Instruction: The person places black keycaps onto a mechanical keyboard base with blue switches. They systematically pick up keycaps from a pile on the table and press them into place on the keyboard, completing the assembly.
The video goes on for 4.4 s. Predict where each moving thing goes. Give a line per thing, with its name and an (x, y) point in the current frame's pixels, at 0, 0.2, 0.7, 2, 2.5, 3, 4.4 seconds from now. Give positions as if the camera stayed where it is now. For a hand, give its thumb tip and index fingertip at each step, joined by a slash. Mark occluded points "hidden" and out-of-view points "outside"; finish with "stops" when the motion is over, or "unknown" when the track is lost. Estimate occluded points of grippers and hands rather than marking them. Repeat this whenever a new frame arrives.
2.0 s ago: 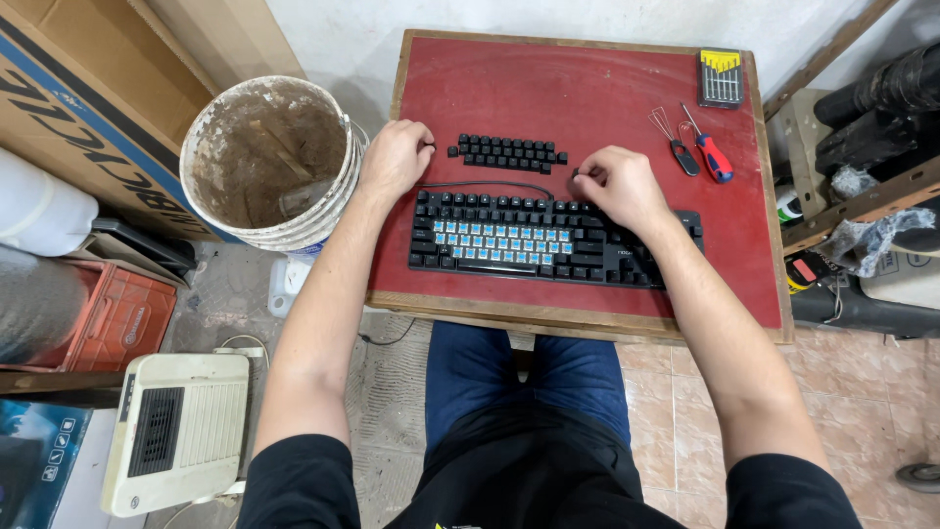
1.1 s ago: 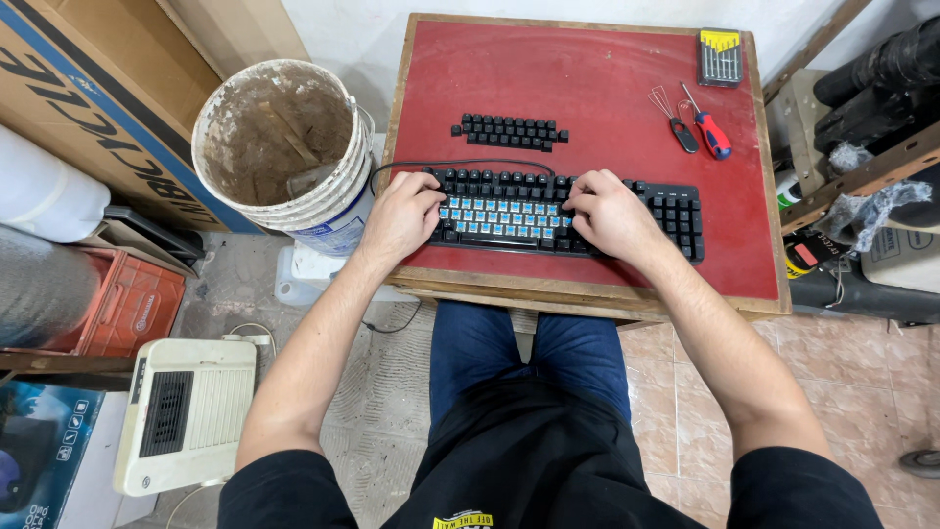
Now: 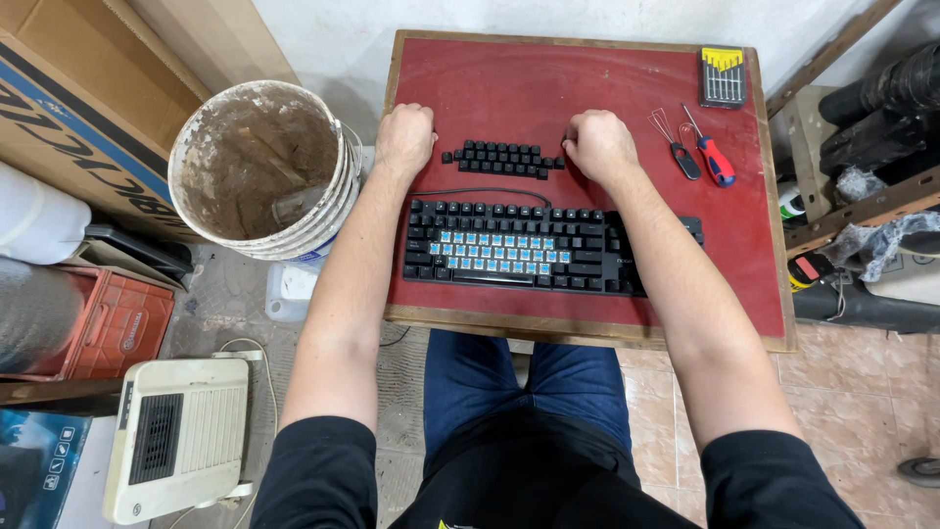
black keycap: (433, 137) (426, 130) (448, 223) (448, 224) hidden hidden hidden
black keycap: (566, 143) (563, 141) (556, 231) (552, 230) hidden hidden hidden
black keycap: (446, 157) (446, 157) (446, 157) (446, 150) (431, 232) (435, 242) hidden
black keycap: (558, 163) (558, 163) (558, 163) (564, 156) (569, 232) (563, 241) (566, 242)
left hand: (433, 138)/(425, 130) (430, 136)/(426, 128) (449, 227)/(450, 221) (442, 155)/(444, 152) (428, 225)/(431, 219) (429, 237)/(431, 236) (447, 163)/(456, 157)
right hand: (571, 144)/(573, 141) (570, 146)/(571, 139) (559, 235)/(560, 229) (572, 161)/(573, 156) (572, 233)/(569, 225) (578, 243)/(569, 241) (556, 175)/(554, 165)

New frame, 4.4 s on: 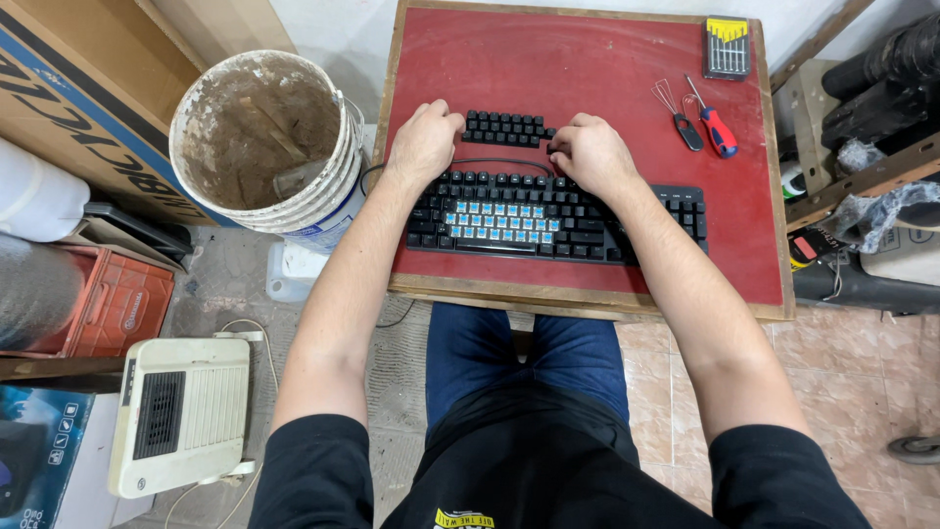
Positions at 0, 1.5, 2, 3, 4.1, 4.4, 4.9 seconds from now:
black keycap: (458, 134) (450, 225) hidden hidden hidden hidden hidden
black keycap: (551, 134) (551, 134) (551, 134) (550, 220) hidden hidden hidden
black keycap: (552, 148) (546, 233) (547, 234) hidden hidden hidden hidden
black keycap: hidden (476, 136) (476, 136) (461, 226) hidden hidden hidden
black keycap: hidden (459, 126) (459, 126) (459, 126) (459, 123) (451, 130) (435, 178)
black keycap: hidden hidden hidden (535, 118) (535, 118) (550, 120) (547, 176)
left hand: (449, 144)/(458, 138) (436, 229)/(445, 229) (455, 161)/(463, 158) (460, 228)/(461, 224) (447, 133)/(457, 123) (444, 138)/(447, 133) (436, 188)/(437, 180)
right hand: (558, 157)/(556, 147) (561, 233)/(553, 234) (565, 160)/(556, 155) (556, 220)/(553, 215) (570, 133)/(558, 121) (562, 125)/(556, 121) (550, 181)/(547, 175)

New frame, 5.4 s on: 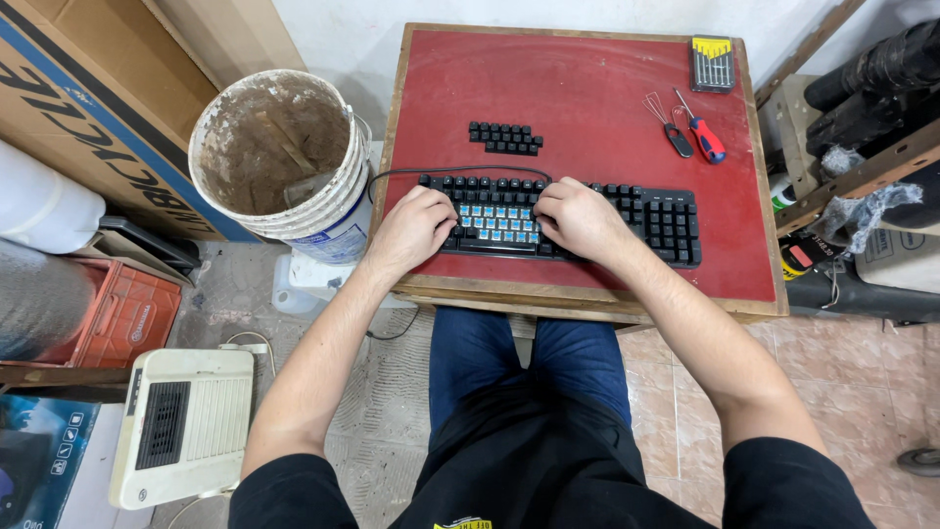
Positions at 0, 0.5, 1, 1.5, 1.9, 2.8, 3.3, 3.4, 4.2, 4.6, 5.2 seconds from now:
black keycap: (474, 137) (474, 137) (474, 137) (467, 143) (463, 155) (467, 222) hidden hidden hidden hidden hidden
black keycap: (526, 131) (526, 131) (526, 131) (550, 129) (538, 160) (525, 213) (526, 218) hidden hidden hidden hidden
black keycap: (474, 126) (474, 126) (474, 126) (474, 126) (474, 126) (474, 126) (476, 129) (477, 129) (456, 203) (462, 210) (464, 210)
black keycap: (538, 141) (538, 141) (538, 141) (538, 141) (538, 141) (538, 141) (541, 143) (541, 143) (540, 223) stops
left hand: (452, 222)/(452, 221) (443, 220)/(450, 222) (452, 141)/(465, 131) (462, 155)/(460, 153) (461, 166)/(460, 157) (453, 225)/(460, 222) (459, 137)/(470, 129) (465, 134)/(475, 126) (455, 207)/(458, 202) (452, 214)/(461, 213) (462, 144)/(474, 139)
right hand: (546, 220)/(543, 218) (556, 215)/(547, 215) (563, 141)/(547, 133) (559, 137)/(557, 134) (544, 163)/(542, 153) (543, 219)/(533, 213) (565, 154)/(551, 144) (562, 151)/(552, 147) (545, 228)/(543, 226) (554, 232)/(548, 230) (558, 168)/(549, 161)

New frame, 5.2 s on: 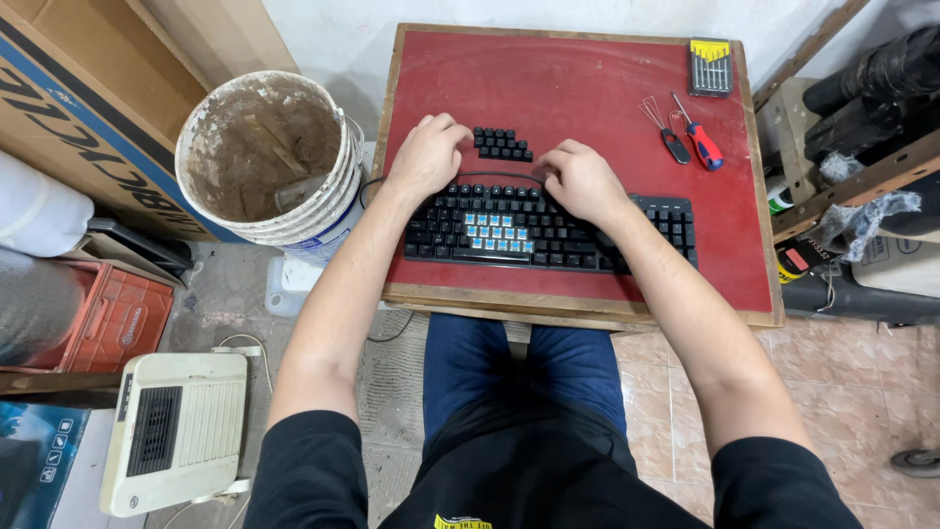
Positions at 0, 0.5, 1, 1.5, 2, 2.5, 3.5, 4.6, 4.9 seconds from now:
black keycap: (479, 132) (453, 138) (454, 195) (468, 219) (465, 218) (465, 218) (468, 226) hidden hidden
black keycap: (527, 156) (528, 157) (528, 229) (523, 244) (522, 244) (523, 243) (527, 252) hidden hidden
black keycap: (479, 143) (479, 143) (479, 143) (479, 143) (479, 143) (479, 143) (465, 151) (466, 230) (467, 231)
black keycap: (521, 145) (521, 145) (521, 145) (521, 145) (521, 145) (521, 145) (530, 150) (517, 232) (515, 233)
left hand: (454, 150)/(467, 145) (450, 145)/(451, 139) (455, 201)/(457, 195) (464, 223)/(465, 223) (452, 223)/(460, 220) (451, 221)/(460, 219) (456, 157)/(459, 155) (461, 234)/(465, 232) (452, 234)/(466, 232)
right hand: (551, 175)/(542, 167) (537, 167)/(534, 161) (531, 231)/(526, 224) (529, 250)/(523, 247) (544, 250)/(529, 247) (545, 245)/(529, 247) (540, 159)/(539, 155) (528, 237)/(527, 236) (536, 234)/(526, 235)

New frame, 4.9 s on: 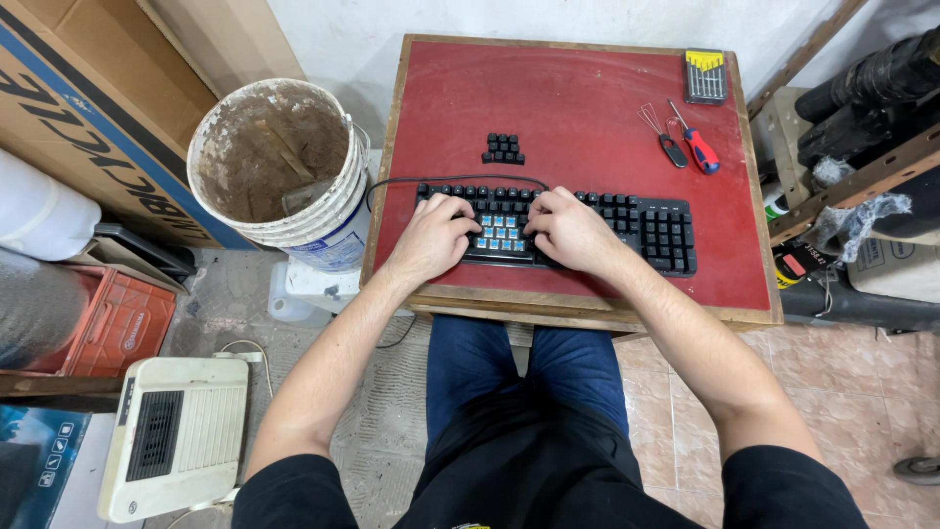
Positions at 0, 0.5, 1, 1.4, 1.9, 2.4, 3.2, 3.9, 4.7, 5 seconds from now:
black keycap: (492, 138) (492, 142) (473, 172) (484, 217) (484, 222) (483, 224) hidden hidden hidden hidden
black keycap: (513, 140) (515, 143) (523, 175) (509, 218) (510, 224) (509, 225) hidden hidden hidden hidden
black keycap: (486, 157) (486, 157) (486, 157) (486, 157) (486, 157) (486, 158) (481, 241) (478, 242) (478, 242) hidden
black keycap: (520, 159) (520, 159) (520, 159) (520, 159) (520, 159) (521, 160) (516, 242) (516, 244) (516, 244) hidden
black keycap: (492, 147) (492, 147) (492, 147) (492, 147) (492, 147) (492, 147) (492, 147) (492, 147) (470, 166) (484, 227)
black keycap: (514, 148) (514, 148) (514, 148) (514, 148) (514, 148) (514, 148) (514, 148) (514, 148) (521, 176) (509, 229)
left hand: (462, 234)/(475, 232) (479, 150)/(488, 147) (467, 178)/(469, 172) (481, 223)/(483, 221) (470, 229)/(480, 225) (482, 166)/(481, 155) (478, 245)/(478, 242) (482, 223)/(479, 222) (468, 172)/(468, 165) (483, 233)/(484, 227)
right hand: (544, 234)/(534, 235) (537, 155)/(519, 145) (528, 180)/(528, 173) (514, 224)/(514, 221) (525, 229)/(520, 227) (523, 168)/(524, 157) (524, 250)/(520, 244) (531, 229)/(525, 230) (526, 182)/(524, 173) (512, 235)/(511, 230)

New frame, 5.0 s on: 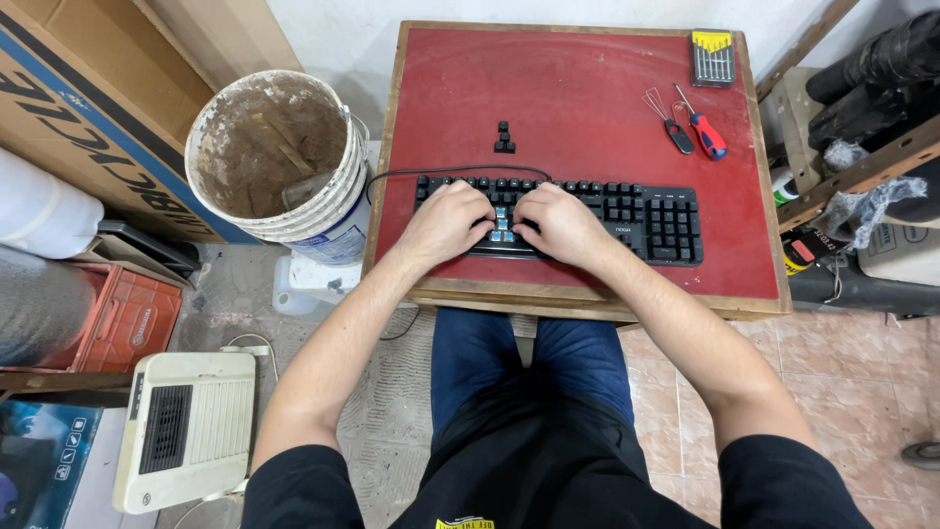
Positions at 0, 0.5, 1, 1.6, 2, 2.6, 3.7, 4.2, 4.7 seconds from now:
black keycap: (498, 147) (498, 147) (498, 147) (495, 177) (495, 233) (495, 234) (496, 236) hidden hidden
black keycap: (510, 148) (510, 148) (510, 148) (511, 181) (508, 233) (507, 234) (509, 236) hidden hidden
black keycap: (504, 137) (504, 137) (504, 137) (504, 137) (504, 137) (504, 137) (503, 166) (500, 217) (498, 222)
black keycap: (502, 126) (502, 126) (502, 126) (502, 126) (502, 126) (502, 126) (509, 150) (503, 205) (501, 207)
left hand: (490, 226)/(491, 220) (480, 230)/(487, 228) (487, 157)/(489, 150) (492, 185)/(493, 176) (495, 235)/(497, 231) (493, 238)/(489, 238) (501, 179)/(499, 173) (498, 225)/(500, 221) (488, 235)/(497, 225)
right hand: (519, 227)/(518, 223) (532, 224)/(526, 223) (534, 157)/(528, 151) (519, 187)/(516, 181) (515, 237)/(514, 233) (525, 235)/(511, 235) (515, 156)/(513, 147) (510, 208)/(508, 201) (516, 210)/(509, 211)

